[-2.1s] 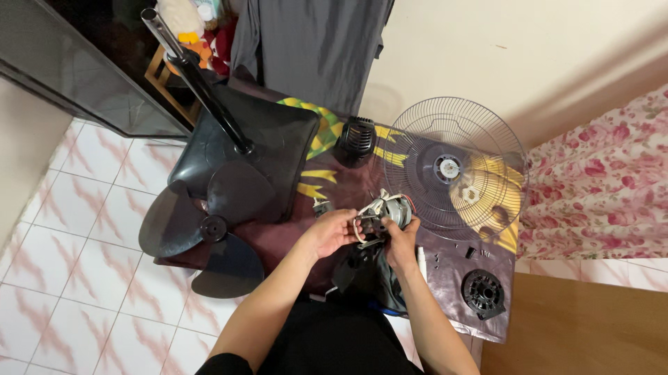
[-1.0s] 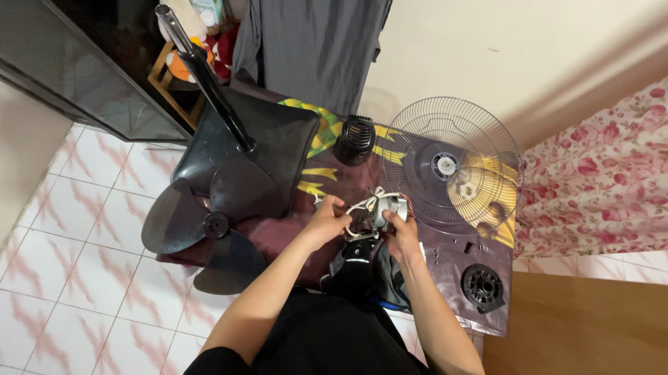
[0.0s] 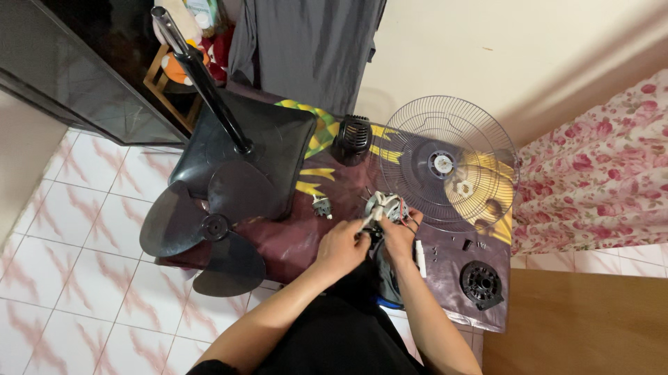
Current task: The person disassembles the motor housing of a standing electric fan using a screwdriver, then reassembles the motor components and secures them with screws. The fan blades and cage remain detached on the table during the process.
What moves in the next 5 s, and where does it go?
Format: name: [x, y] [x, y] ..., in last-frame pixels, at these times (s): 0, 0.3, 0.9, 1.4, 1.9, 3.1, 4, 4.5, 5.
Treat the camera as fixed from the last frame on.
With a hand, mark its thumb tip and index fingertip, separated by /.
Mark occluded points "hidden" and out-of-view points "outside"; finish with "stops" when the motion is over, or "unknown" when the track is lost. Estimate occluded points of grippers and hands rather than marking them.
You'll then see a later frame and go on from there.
silver fan motor with wires: [387, 209] [389, 209] [365, 203] [358, 207] [357, 207] [360, 205] [370, 194] [378, 200] [385, 204]
black fan neck and switch housing: [362, 273] [355, 271] [350, 267] [350, 260] [349, 260] [356, 265] [361, 258] [376, 261] [378, 263]
left hand: [364, 237]/[362, 228] [363, 239]/[374, 229] [364, 223]/[356, 198] [363, 221]/[353, 196] [354, 220]/[351, 194] [367, 212]/[346, 192] [369, 211]/[354, 183] [374, 215]/[364, 186] [390, 202]/[376, 194]
right hand: [378, 211]/[403, 207] [372, 208]/[401, 204] [365, 217]/[383, 202] [366, 226]/[372, 205] [365, 231]/[374, 216] [353, 246]/[377, 228] [355, 246]/[371, 210] [388, 214]/[372, 204] [384, 231]/[376, 208]

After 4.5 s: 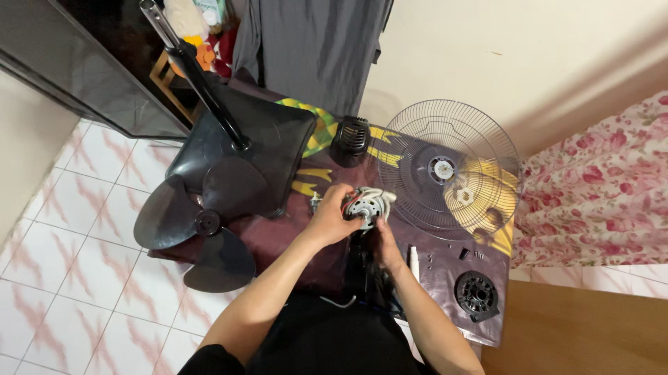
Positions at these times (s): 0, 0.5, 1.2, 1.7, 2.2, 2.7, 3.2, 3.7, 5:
silver fan motor with wires: [368, 205] [373, 211] [371, 219] [370, 216] [373, 214] [372, 213] stops
black fan neck and switch housing: [365, 267] [366, 269] [351, 269] [354, 266] [358, 274] [353, 271] [354, 268] [357, 268] [363, 271]
left hand: [362, 221]/[352, 192] [377, 208]/[365, 200] [355, 210]/[353, 184] [354, 256]/[350, 234] [370, 260]/[357, 244] [356, 227]/[349, 224] [351, 226]/[352, 219] [352, 235]/[346, 222] [319, 230]/[320, 189]
right hand: [379, 220]/[365, 208] [373, 237]/[367, 213] [382, 219]/[371, 207] [377, 218]/[376, 202] [378, 218]/[383, 208] [376, 218]/[382, 210] [376, 215]/[379, 206] [377, 215]/[379, 203] [371, 214]/[379, 205]

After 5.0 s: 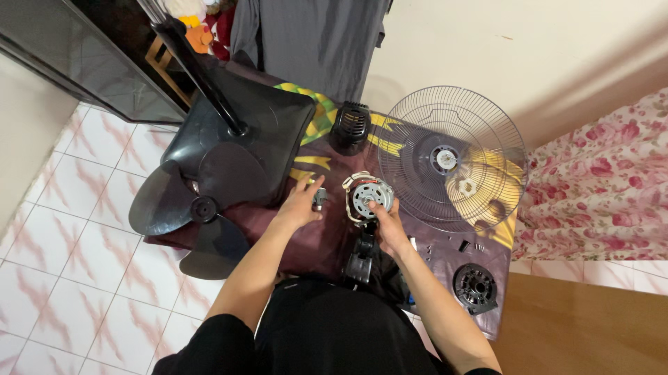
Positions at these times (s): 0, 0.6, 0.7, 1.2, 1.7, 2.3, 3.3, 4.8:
silver fan motor with wires: [371, 198] [371, 197] [370, 197] [370, 193] [364, 196] [356, 198] stops
small grey oscillation gearbox: [318, 196] [336, 196] [343, 198] [348, 196] [356, 208] [353, 212] [350, 205] [359, 199]
left hand: [318, 218]/[320, 177] [336, 214]/[331, 183] [343, 217]/[339, 184] [348, 215]/[344, 173] [342, 227]/[354, 193] [349, 226]/[363, 194] [348, 226]/[356, 216] [359, 225]/[363, 216]
right hand: [371, 204]/[379, 195] [373, 203]/[379, 195] [372, 201]/[377, 193] [367, 196]/[377, 190] [370, 200]/[371, 192] [369, 191]/[351, 194] [364, 191]/[345, 199] [375, 198]/[353, 203]

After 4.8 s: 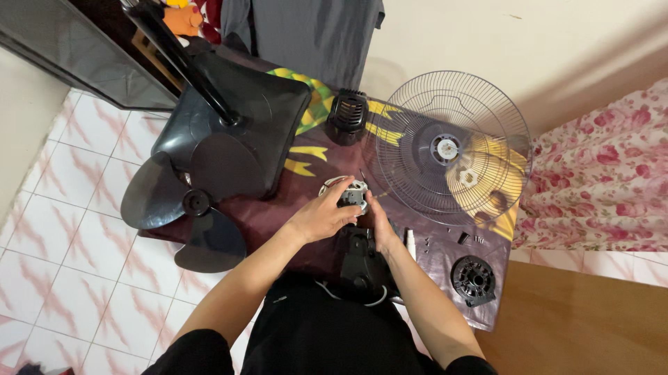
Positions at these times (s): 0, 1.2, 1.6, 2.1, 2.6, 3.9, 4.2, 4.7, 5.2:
black fan neck and switch housing: [360, 264] [343, 271] [339, 270] [341, 272] [342, 271] [329, 265] [329, 265] [329, 266] [334, 264]
left hand: [354, 222]/[358, 213] [349, 218]/[356, 211] [346, 218]/[354, 212] [339, 216]/[350, 213] [343, 216]/[351, 212] [339, 212]/[351, 205] [340, 219]/[351, 205] stops
right hand: [372, 194]/[350, 198] [340, 224]/[348, 221] [341, 220]/[351, 217] [348, 224]/[350, 222] [352, 220]/[353, 218] [349, 213]/[351, 211] [352, 213]/[352, 211] [356, 214]/[356, 211] [331, 255]/[348, 239]

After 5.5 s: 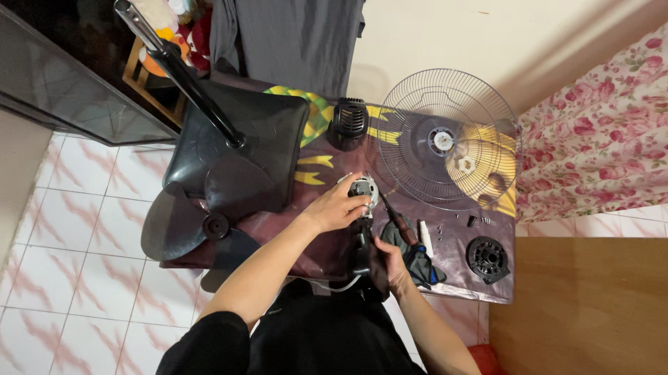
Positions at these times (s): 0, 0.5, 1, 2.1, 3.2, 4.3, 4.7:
silver fan motor with wires: [360, 193] [360, 193] [361, 195] [372, 196] stops
small grey oscillation gearbox: [360, 190] [360, 188] [363, 192] [378, 195] [377, 194] [380, 200] [378, 200]
left hand: [365, 212]/[370, 202] [365, 207]/[368, 198] [366, 212]/[370, 202] [378, 216]/[381, 207] [367, 197]/[377, 182] [385, 218]/[393, 186] [383, 212]/[389, 183]
right hand: [375, 237]/[358, 234] [372, 236]/[357, 237] [377, 233]/[351, 242] [384, 215]/[389, 192] [387, 214]/[388, 191] [388, 214]/[391, 196] [388, 214]/[389, 198]

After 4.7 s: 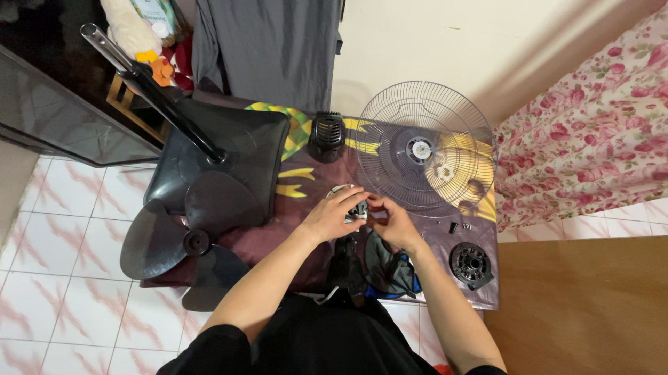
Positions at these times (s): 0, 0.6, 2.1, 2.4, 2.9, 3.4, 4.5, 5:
small metal screw: hidden hidden hidden hidden hidden [447, 239] [360, 220] [361, 220]
right hand: [369, 224]/[369, 207] [370, 221]/[368, 207] [402, 221]/[403, 218] [455, 236]/[456, 234] [424, 237]/[424, 231] [451, 231]/[450, 229] [364, 225]/[362, 221] [361, 224]/[363, 221]

